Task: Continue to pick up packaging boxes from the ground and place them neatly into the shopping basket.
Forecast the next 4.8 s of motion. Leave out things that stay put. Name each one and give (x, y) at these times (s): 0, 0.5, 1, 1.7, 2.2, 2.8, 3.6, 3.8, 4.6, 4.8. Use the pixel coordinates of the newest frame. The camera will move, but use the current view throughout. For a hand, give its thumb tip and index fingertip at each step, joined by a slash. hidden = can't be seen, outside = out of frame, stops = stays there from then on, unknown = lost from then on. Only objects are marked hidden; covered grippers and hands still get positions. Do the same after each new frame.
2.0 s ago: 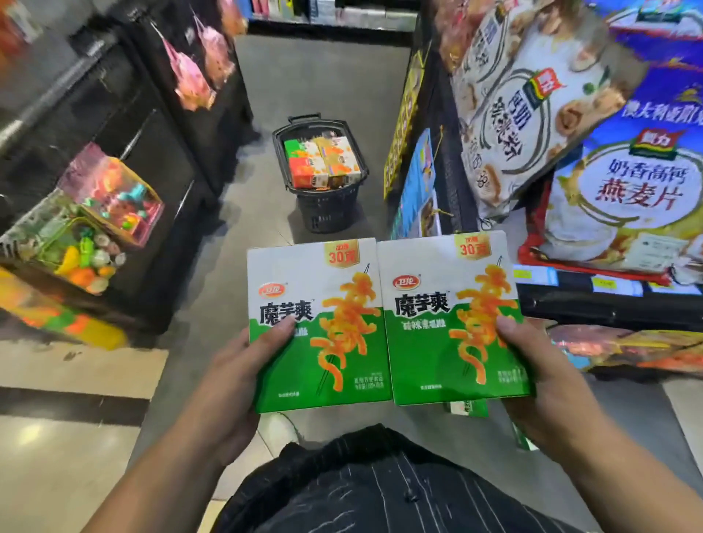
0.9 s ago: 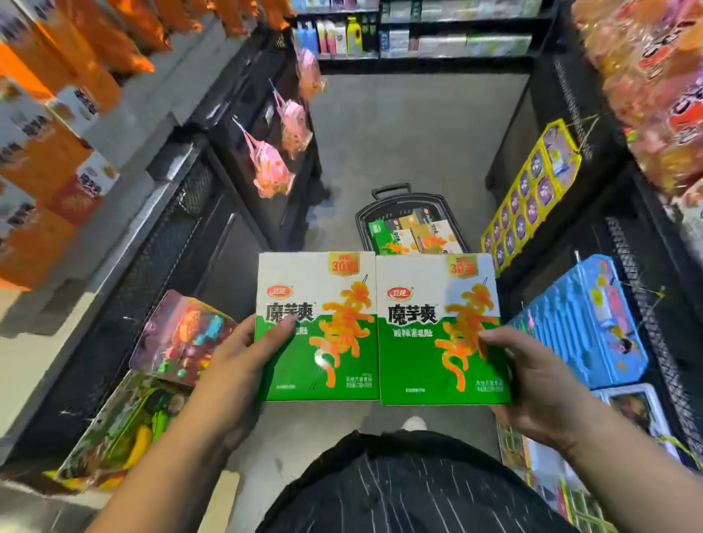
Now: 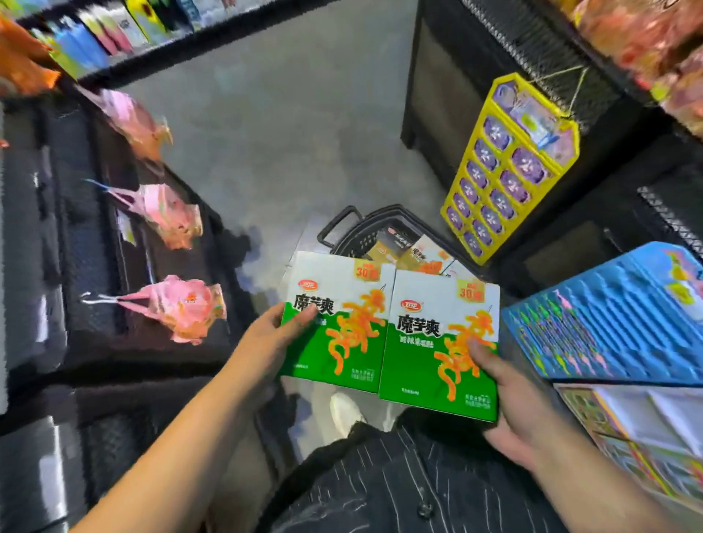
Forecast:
green and white snack box: (338, 321) (366, 264) (359, 259) (361, 264) (360, 270) (362, 261) (362, 267) (364, 268) (371, 268) (371, 268)
green and white snack box: (442, 345) (435, 279) (397, 283) (398, 269) (391, 222) stops
left hand: (313, 309)/(322, 307) (351, 256)/(350, 263) (350, 254)/(349, 262) (359, 255)/(354, 261) (357, 260)/(348, 256) (373, 232)/(374, 221) (360, 257)/(361, 255) (360, 256)/(362, 250) (368, 247)/(373, 222) (393, 238)/(406, 210)
right hand: (472, 358)/(432, 338) (454, 272)/(441, 280) (407, 283)/(405, 289) (406, 262)/(410, 276) (400, 230)/(395, 238) (397, 229)/(400, 238) (373, 268)/(380, 273) (371, 270)/(378, 270) (393, 279)/(419, 268) (413, 277)/(450, 263)

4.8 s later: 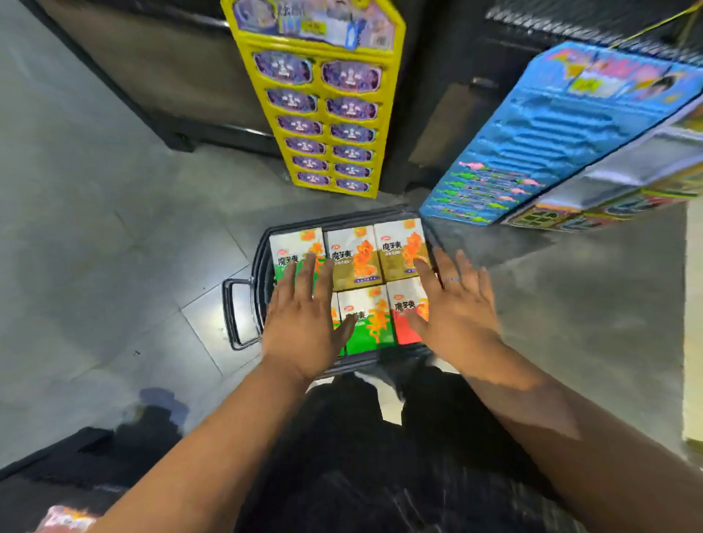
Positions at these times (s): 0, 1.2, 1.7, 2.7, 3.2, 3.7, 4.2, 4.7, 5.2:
gold and white snack box: hidden hidden hidden (620, 72) (620, 72) (620, 72) (620, 72) (620, 72) (693, 62)
gold and white snack box: hidden hidden (674, 82) (674, 82) (674, 82) (674, 82) (665, 79) (672, 67) outside
left hand: (356, 307)/(321, 256) outside outside outside outside outside (647, 85)/(628, 71) (628, 84)/(619, 70) (698, 59)/(680, 54)
right hand: (409, 312)/(422, 258) outside outside outside outside outside (676, 86)/(670, 66) (676, 69)/(679, 60) outside

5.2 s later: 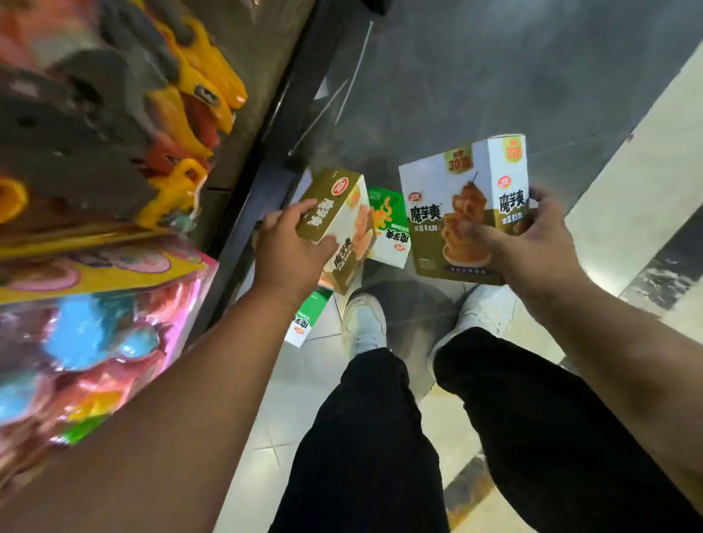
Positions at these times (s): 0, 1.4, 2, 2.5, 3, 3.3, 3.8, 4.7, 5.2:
gold and white snack box: (335, 229) hidden hidden hidden hidden hidden hidden outside outside
gold and white snack box: (466, 211) hidden hidden hidden hidden hidden hidden outside outside

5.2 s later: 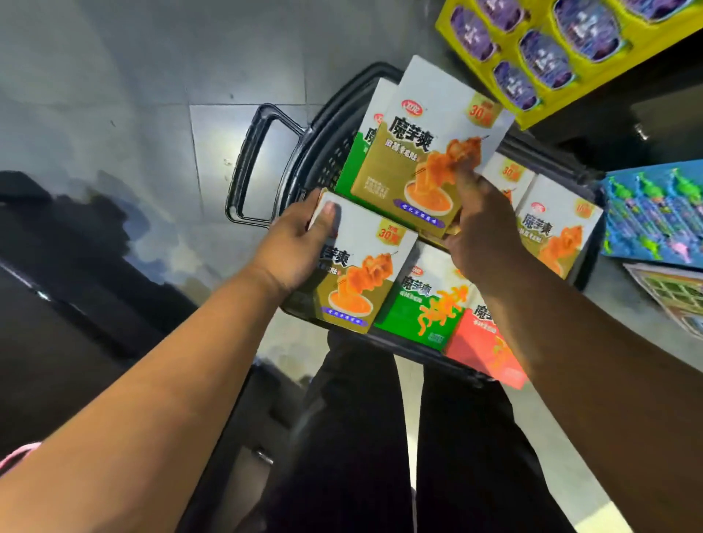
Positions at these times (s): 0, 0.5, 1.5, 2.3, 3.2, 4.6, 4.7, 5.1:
gold and white snack box: (354, 264) (362, 267) (335, 243) stops
gold and white snack box: (432, 148) (411, 141) (406, 143) stops
left hand: (329, 198)/(336, 203) (346, 198)/(349, 188) unknown
right hand: (438, 179)/(433, 177) (437, 154)/(446, 164) unknown

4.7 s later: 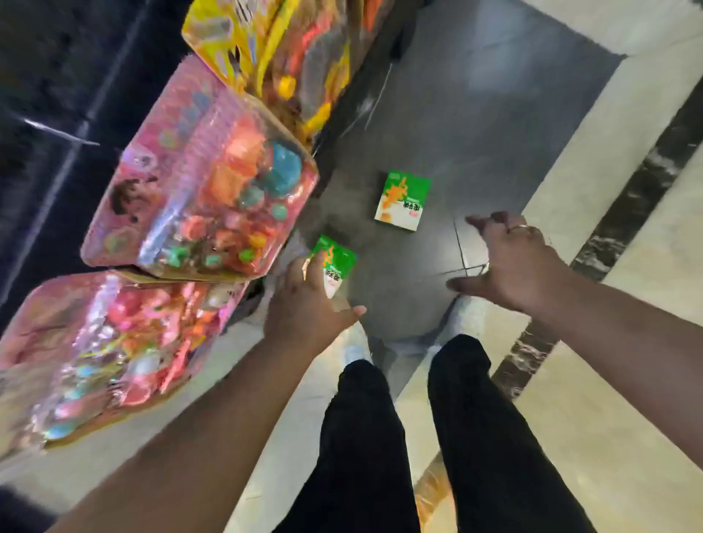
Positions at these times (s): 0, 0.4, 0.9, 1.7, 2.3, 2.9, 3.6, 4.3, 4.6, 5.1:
green and white snack box: (331, 265) (331, 265) (329, 261) (333, 296) outside outside outside outside outside outside
green and white snack box: (403, 200) (403, 200) (398, 198) (419, 295) outside outside outside outside outside outside
left hand: (363, 302)/(316, 247) (345, 287)/(314, 250) (343, 286)/(314, 249) (360, 331)/(306, 284) outside outside outside outside outside outside
right hand: (442, 278)/(465, 209) (402, 253)/(420, 214) (392, 230)/(390, 178) (421, 346)/(413, 264) outside unknown

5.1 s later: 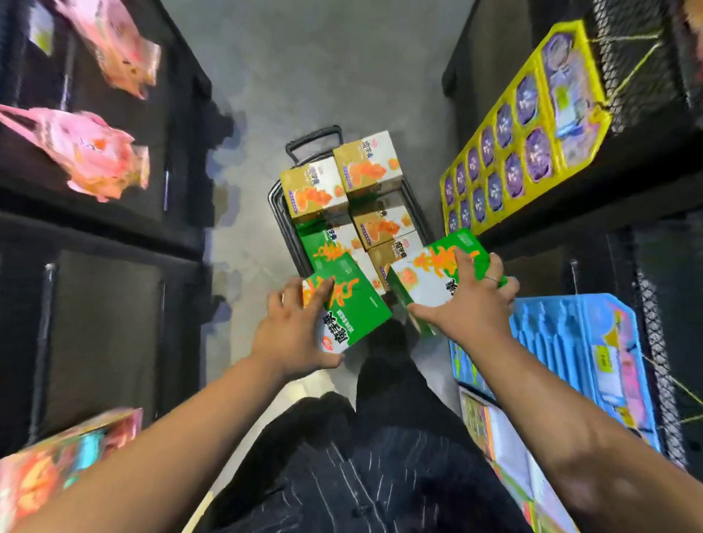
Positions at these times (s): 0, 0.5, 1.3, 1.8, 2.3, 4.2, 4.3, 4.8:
green and white snack box: (343, 306) (358, 264) (357, 267) (340, 385) stops
green and white snack box: (443, 277) (417, 237) (404, 247) stops
black plastic shopping basket: (354, 231) (354, 231) (354, 231) (354, 231) (348, 233) (257, 244) (237, 258) (167, 515)
left hand: (347, 352)/(324, 277) (360, 294)/(348, 243) (356, 290)/(349, 253) (336, 248)/(321, 235) (319, 255)/(297, 239) (162, 362)/(67, 321) (156, 422)/(36, 398) outside
right hand: (412, 302)/(463, 243) (396, 256)/(425, 216) (403, 264)/(416, 238) (415, 208)/(415, 198) (398, 228)/(392, 199) (312, 238)/(299, 142) (317, 256)/(264, 169) outside/(75, 466)

